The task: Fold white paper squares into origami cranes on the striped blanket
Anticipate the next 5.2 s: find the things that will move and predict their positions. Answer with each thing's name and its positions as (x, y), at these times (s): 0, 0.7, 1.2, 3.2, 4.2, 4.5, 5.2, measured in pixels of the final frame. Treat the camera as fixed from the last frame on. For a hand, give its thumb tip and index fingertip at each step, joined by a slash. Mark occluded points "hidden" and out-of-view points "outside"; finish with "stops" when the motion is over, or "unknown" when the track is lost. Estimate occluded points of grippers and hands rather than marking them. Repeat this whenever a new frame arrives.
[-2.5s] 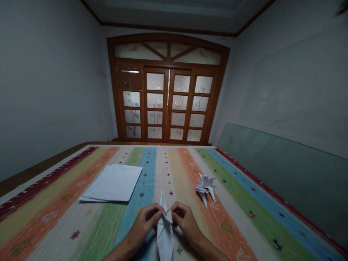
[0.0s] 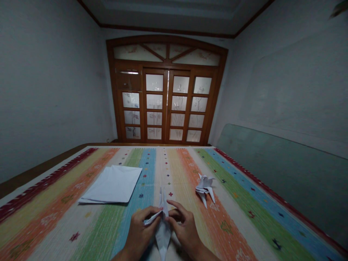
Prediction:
white origami crane: (163, 224) (161, 215) (163, 212) (158, 212) (158, 213) (164, 216) (164, 219)
left hand: (163, 214)/(164, 213) (160, 207)/(156, 200) (162, 214)/(162, 204) (160, 220)/(161, 205) (155, 223)/(157, 204) (160, 222)/(161, 208) (164, 222)/(163, 210)
right hand: (163, 217)/(164, 204) (160, 224)/(161, 202) (173, 221)/(167, 217) (166, 216)/(167, 218) (168, 217)/(167, 216) (177, 212)/(169, 210) (170, 222)/(168, 207)

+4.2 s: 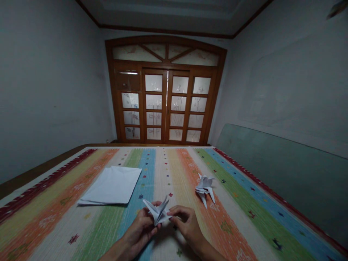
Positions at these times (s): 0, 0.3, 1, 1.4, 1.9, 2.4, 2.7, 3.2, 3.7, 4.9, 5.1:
white origami crane: (158, 214) (164, 217) (164, 219) (165, 221) (165, 221) (161, 216) (159, 216) (160, 217) (162, 217) (162, 210) (165, 210)
left hand: (155, 224)/(157, 204) (160, 223)/(161, 208) (164, 223)/(163, 211) (165, 225)/(164, 211) (163, 227)/(165, 213) (159, 226)/(160, 211) (158, 227)/(158, 208) (160, 229)/(159, 209) (162, 229)/(160, 211) (164, 217)/(158, 210) (165, 218)/(160, 212)
right hand: (168, 218)/(167, 216) (177, 213)/(169, 210) (170, 223)/(168, 208) (166, 218)/(166, 218) (166, 218)/(167, 219) (167, 217)/(167, 210) (168, 218)/(166, 220) (170, 220)/(166, 219) (167, 214)/(167, 214) (177, 208)/(172, 205) (177, 207)/(174, 208)

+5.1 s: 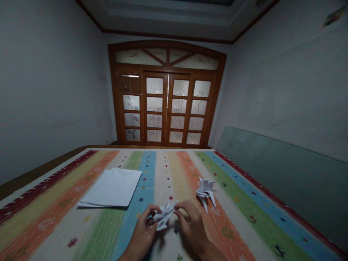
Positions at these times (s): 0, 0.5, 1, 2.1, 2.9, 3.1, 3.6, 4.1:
white origami crane: (165, 214) (165, 215) (166, 217) (165, 223) (164, 220) (163, 219) stops
left hand: (165, 222)/(160, 215) (160, 228)/(160, 216) (167, 227)/(161, 219) (163, 222)/(163, 219) (161, 219)/(163, 217) (161, 219)/(163, 216) (166, 221)/(165, 218) (165, 220)/(164, 217)
right hand: (177, 211)/(174, 211) (173, 210)/(172, 217) (172, 212)/(175, 213) (176, 213)/(174, 219) (171, 214)/(173, 216) (169, 215)/(172, 215) (171, 212)/(175, 215) (173, 210)/(173, 208)

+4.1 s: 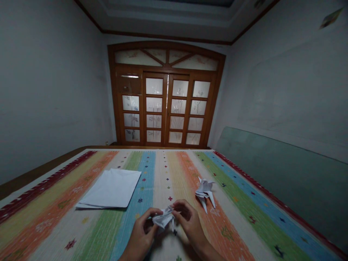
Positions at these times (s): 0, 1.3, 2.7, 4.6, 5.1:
white origami crane: (165, 218) (171, 214) (197, 183) (191, 186) (191, 188)
left hand: (165, 221)/(163, 218) (167, 224)/(164, 217) (166, 224)/(164, 225) unknown
right hand: (172, 211)/(173, 209) (172, 221)/(171, 203) (200, 187)/(194, 180) (193, 193)/(194, 177) (196, 189)/(192, 177)

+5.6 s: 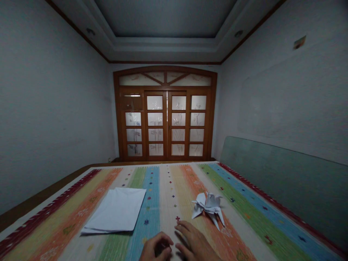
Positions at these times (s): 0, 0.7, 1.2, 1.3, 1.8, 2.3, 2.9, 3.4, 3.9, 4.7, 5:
white paper square: (117, 209) (117, 209) (118, 209) (117, 208) (118, 208) (157, 217) (169, 233) (169, 228) (172, 232) stops
left hand: (174, 249)/(172, 249) (162, 252)/(167, 229) (134, 220)/(136, 215) (132, 221)/(135, 217) (130, 221)/(134, 217) (156, 252)/(166, 235) outside (155, 253)/(161, 243) (154, 239)/(153, 214) (163, 256)/(176, 239) (167, 258)/(173, 233)
right hand: (180, 250)/(174, 230) (181, 252)/(175, 232) (181, 251)/(176, 232) (181, 251)/(176, 232) (182, 252)/(177, 232) (186, 245)/(177, 223) (204, 256)/(184, 238) (193, 235)/(191, 239) (194, 228)/(192, 210) (183, 253)/(174, 235) (180, 259)/(175, 232)

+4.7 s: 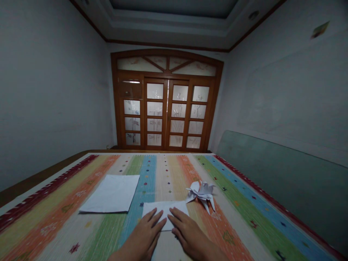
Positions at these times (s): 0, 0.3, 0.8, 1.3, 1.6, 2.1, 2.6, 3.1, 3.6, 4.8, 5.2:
white paper square: (165, 214) (166, 214) (165, 215) (165, 215) (166, 216) (166, 211) (166, 217) (169, 221) (170, 221) (171, 215) (165, 219)
left hand: (156, 234)/(169, 220) (159, 235)/(166, 215) (152, 225)/(156, 206) (152, 229)/(156, 212) (151, 230)/(157, 217) (147, 216)/(155, 212) (152, 215)/(154, 205) (147, 230)/(163, 216) (155, 228)/(164, 217) (153, 219)/(158, 217) (149, 219)/(158, 220)
right hand: (175, 231)/(167, 217) (172, 236)/(168, 214) (176, 228)/(175, 207) (177, 236)/(176, 209) (179, 231)/(176, 215) (188, 225)/(177, 212) (183, 212)/(180, 198) (184, 224)/(178, 203) (184, 222)/(179, 214) (183, 214)/(181, 210) (181, 232)/(173, 232)

